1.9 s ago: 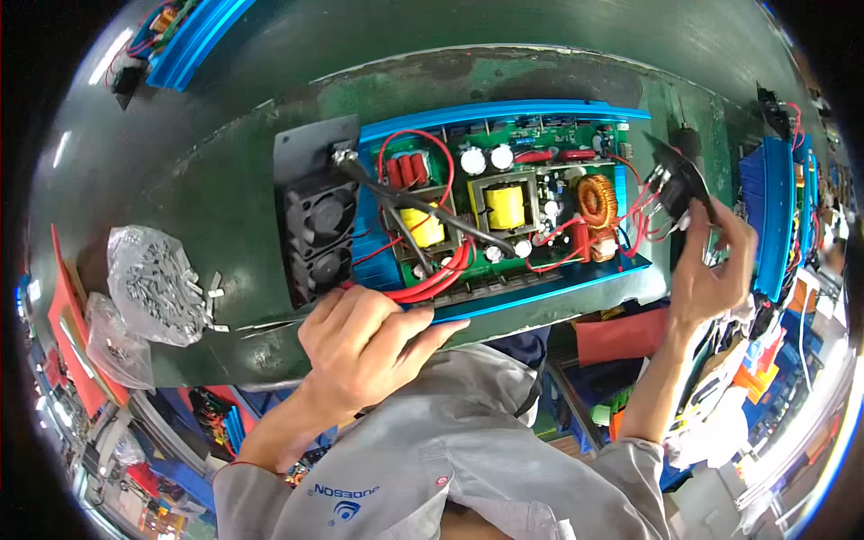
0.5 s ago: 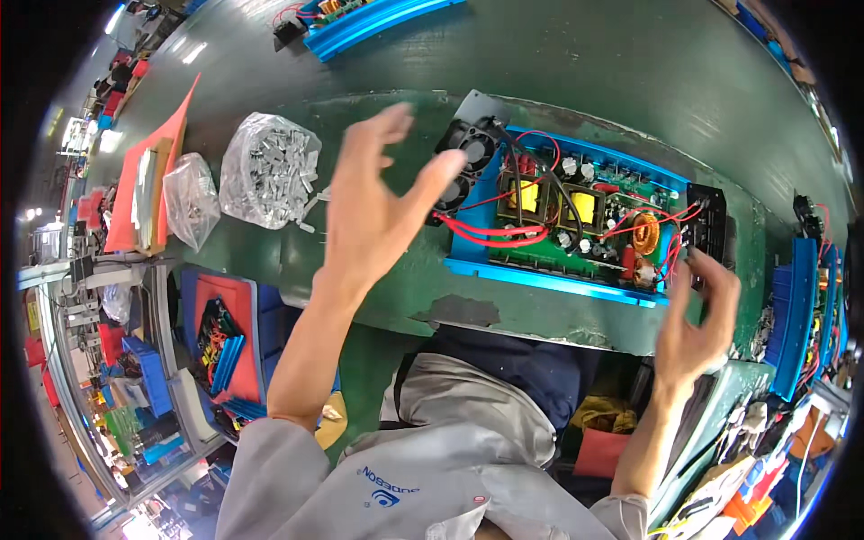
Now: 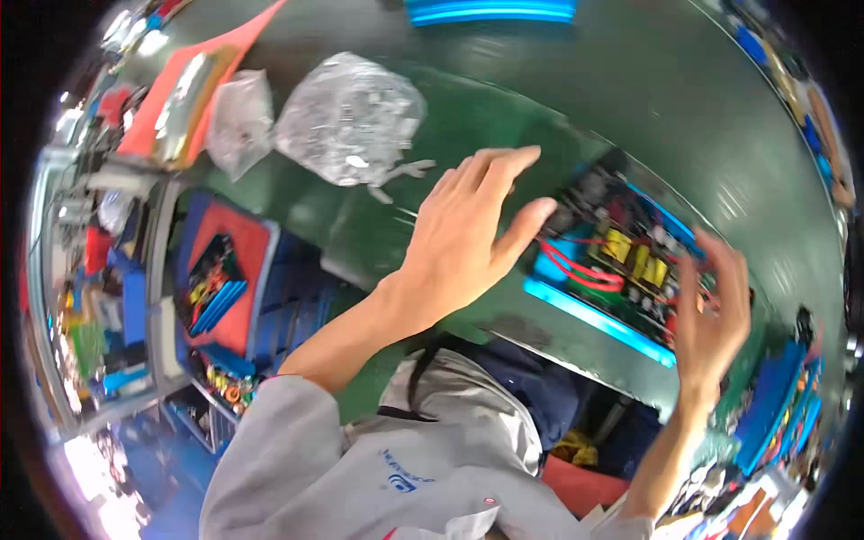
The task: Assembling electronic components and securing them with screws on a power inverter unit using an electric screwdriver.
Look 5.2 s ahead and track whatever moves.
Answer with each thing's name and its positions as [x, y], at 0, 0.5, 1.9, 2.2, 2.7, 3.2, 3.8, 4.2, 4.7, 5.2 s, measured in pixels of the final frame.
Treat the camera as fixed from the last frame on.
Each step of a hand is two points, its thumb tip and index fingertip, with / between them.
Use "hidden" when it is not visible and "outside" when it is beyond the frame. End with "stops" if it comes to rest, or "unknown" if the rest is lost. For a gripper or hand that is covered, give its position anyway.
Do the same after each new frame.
metal tweezers: [433, 233] [445, 241] [607, 304] [634, 330] [631, 306] [634, 290] [621, 279] [628, 274] [623, 323] [610, 331]
black electric screwdriver: [718, 357] [718, 357] [718, 357] [718, 357] [718, 357] [623, 407] [522, 365] [530, 363] [535, 415] [546, 426]
small metal clamp strip: hidden hidden [627, 367] [647, 377] [653, 345] hidden hidden hidden [651, 332] [648, 332]
left hand: [539, 209]/[534, 166] [425, 248]/[427, 239] [610, 321]/[618, 295] [638, 352]/[641, 326] [634, 321]/[640, 306] [637, 297]/[647, 285] [625, 290]/[634, 270] [631, 287]/[637, 269] [621, 326]/[637, 319] [618, 330]/[637, 325]
right hand: [688, 262]/[695, 233] [406, 143]/[388, 123] [631, 376]/[628, 356] [649, 380]/[645, 363] [712, 406]/[728, 404] [607, 450]/[623, 433] [518, 436]/[550, 406] [571, 425]/[541, 403] [580, 443]/[530, 422] [583, 452]/[523, 433]

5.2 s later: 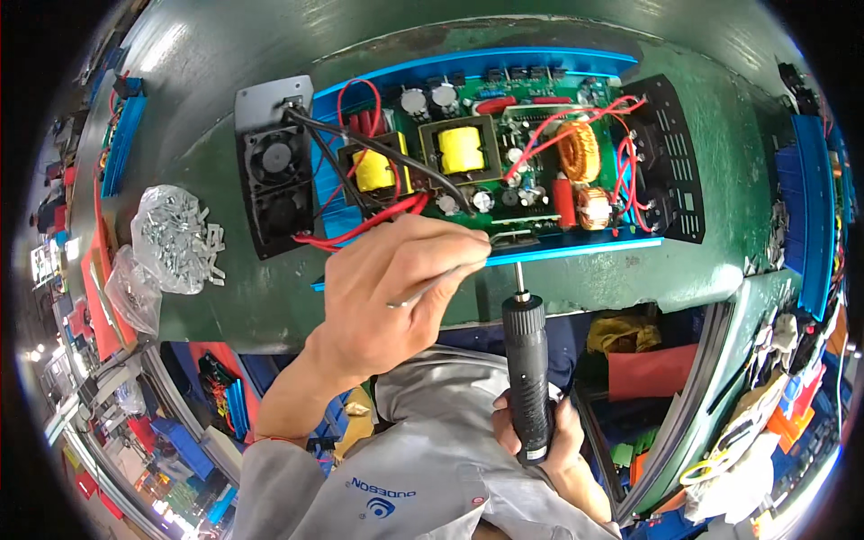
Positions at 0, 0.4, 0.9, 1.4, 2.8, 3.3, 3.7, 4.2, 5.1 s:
open blue power inverter: [475, 162] [475, 162] [475, 162] [475, 169] [500, 146] [474, 171] [484, 160] [493, 147] [493, 147]
metal tweezers: [439, 277] [413, 335] [335, 341] [329, 324] [444, 256] [478, 338] [499, 334] [277, 273] [243, 258]
black electric screwdriver: [528, 371] [522, 367] [522, 367] [515, 367] [505, 373] [520, 375] [532, 376] [587, 343] [502, 361]
left hand: [471, 258]/[474, 244] [447, 282]/[464, 258] [364, 292]/[339, 273] [366, 290]/[344, 267] [458, 187]/[473, 154] [458, 293]/[479, 242] [458, 288]/[496, 239] [278, 271]/[268, 259] [191, 242]/[190, 236]
right hand: [563, 401]/[487, 402] [514, 427]/[490, 396] [511, 421]/[494, 396] [499, 421]/[487, 392] [498, 434]/[489, 401] [558, 408]/[491, 400] [566, 385]/[488, 393] [611, 377]/[571, 357] [541, 399]/[503, 364]

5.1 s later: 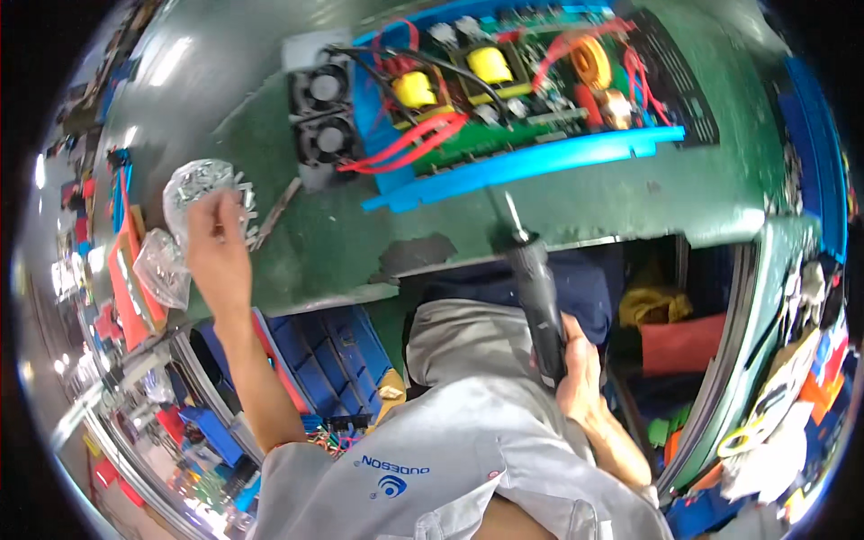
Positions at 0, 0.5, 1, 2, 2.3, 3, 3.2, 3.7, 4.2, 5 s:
black electric screwdriver: [540, 304] [536, 281] [527, 277] [549, 304] [571, 303] [600, 299] [545, 309] [503, 288] [501, 288] [514, 315]
small metal clamp strip: hidden hidden hidden hidden hidden [355, 130] [300, 111] [469, 157] hidden hidden
left hand: [225, 199]/[224, 195] [375, 134]/[379, 112] [469, 133]/[485, 121] [473, 192]/[502, 152] [510, 193]/[512, 161] [334, 149]/[332, 132] [293, 136]/[289, 124] [443, 159]/[455, 139] [418, 142]/[430, 125] [426, 198]/[454, 174]
right hand: [582, 340]/[540, 314] [577, 322]/[540, 299] [568, 311]/[530, 296] [592, 312]/[511, 323] [609, 314]/[538, 319] [626, 320]/[582, 306] [579, 342]/[545, 319] [542, 328]/[526, 303] [534, 321]/[517, 299] [567, 320]/[491, 338]

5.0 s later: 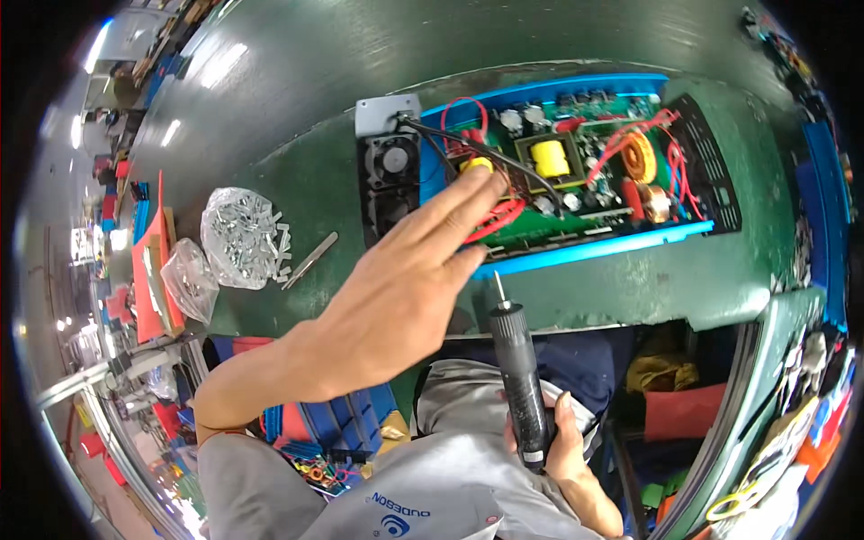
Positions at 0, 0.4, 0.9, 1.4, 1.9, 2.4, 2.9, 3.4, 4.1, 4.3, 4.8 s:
open blue power inverter: [556, 173] [556, 173] [556, 173] [556, 173] [556, 173] [556, 173] [556, 173] [556, 173] [556, 173] [556, 173] [539, 180]
black electric screwdriver: [520, 381] [522, 376] [590, 383] [537, 365] [539, 358] [527, 358] [541, 376] [542, 378] [562, 383] [605, 388] [689, 343]
left hand: [450, 275]/[478, 256] [468, 273]/[477, 238] [292, 232]/[283, 220] [262, 233]/[257, 224] [497, 223]/[500, 207] [499, 214]/[499, 208] [500, 241]/[503, 228] [490, 269]/[498, 247] [533, 206]/[534, 182] [522, 69]/[465, 78] [487, 115]/[423, 124]
right hand: [567, 391]/[496, 398] [556, 394]/[500, 393] [616, 406]/[582, 384] [566, 403]/[549, 372] [567, 395]/[549, 370] [564, 384]/[534, 370] [587, 386]/[512, 392] [588, 386]/[508, 400] [599, 398]/[548, 387] [633, 415]/[587, 387] [664, 381]/[667, 347]

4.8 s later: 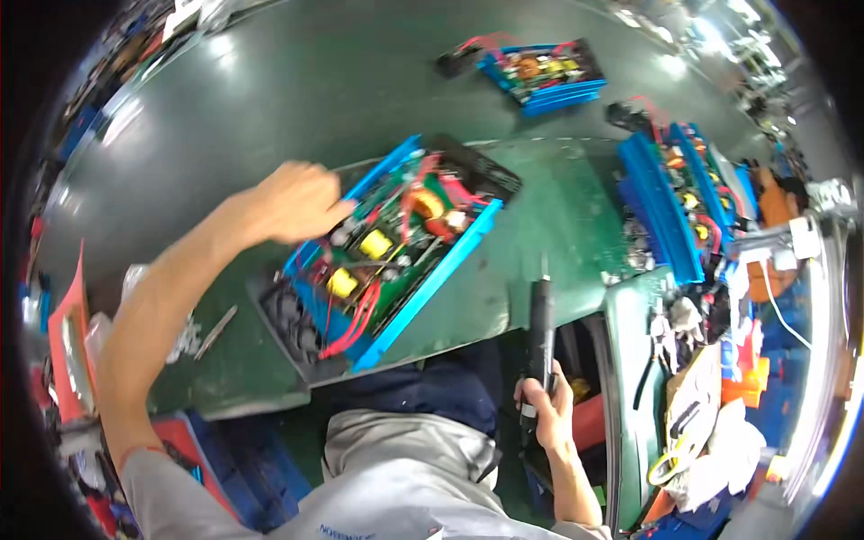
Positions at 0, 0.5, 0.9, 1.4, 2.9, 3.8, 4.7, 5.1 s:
open blue power inverter: [389, 250] [374, 243] [356, 259] [370, 258] [373, 241] stops
metal tweezers: [216, 331] [216, 331] [216, 331] [216, 331] [216, 331] [216, 331] [230, 320] [211, 342]
black electric screwdriver: [539, 344] [517, 231] stops
open blue power inverter: [544, 77] [544, 77] [500, 77] [541, 105] [518, 143] stops
left hand: [350, 206]/[305, 216] [326, 267]/[329, 312] [334, 290]/[343, 347] [331, 285]/[339, 342] [357, 320]/[361, 314] [278, 323]/[263, 310] [235, 329]/[224, 318] [225, 340]/[211, 333]
right hand: [528, 379]/[526, 357] [536, 204]/[544, 191] [537, 86]/[538, 100] [580, 129]/[582, 136] [532, 272]/[533, 248] [576, 253]/[605, 204] [337, 251]/[350, 168] [207, 282]/[199, 277]

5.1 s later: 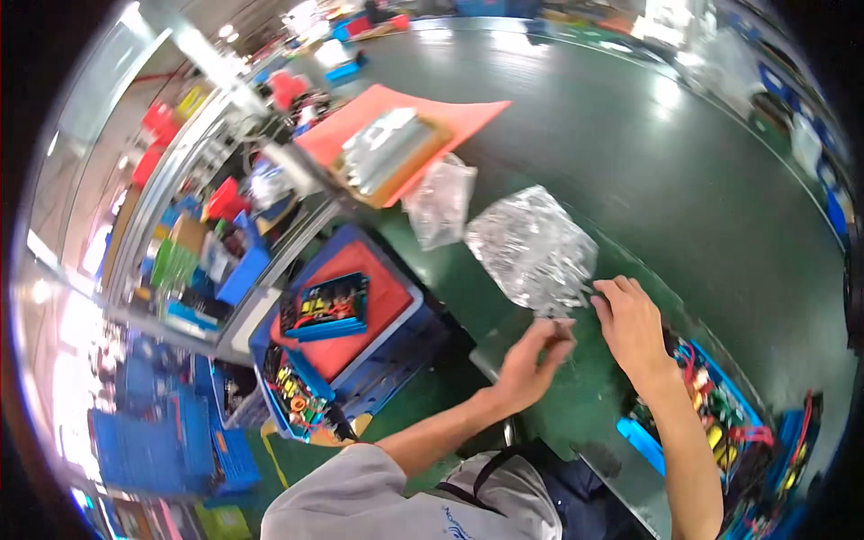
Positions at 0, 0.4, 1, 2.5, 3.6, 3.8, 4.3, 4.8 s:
metal tweezers: [556, 340] [566, 334] [626, 396] [679, 403] [665, 454] [669, 454] [668, 466] [715, 444]
black electric screwdriver: [727, 504] [727, 504] [727, 504] [603, 522] [601, 533] [605, 536] [606, 532] [594, 528]
small metal clamp strip: hidden [590, 285] [652, 443] [684, 436] [684, 466] [689, 466] [690, 469] hidden
left hand: [560, 348]/[561, 334] [558, 325]/[559, 325] [626, 406]/[636, 394] [683, 426]/[693, 419] [668, 454]/[680, 452] [670, 455]/[683, 453] [664, 468]/[684, 462] [710, 477]/[709, 472]
right hand: [597, 301]/[597, 289] [596, 296]/[598, 289] [660, 455]/[659, 440] outside/[589, 533] outside/[565, 529] outside/[566, 532] outside/[568, 533] outside/[566, 533]

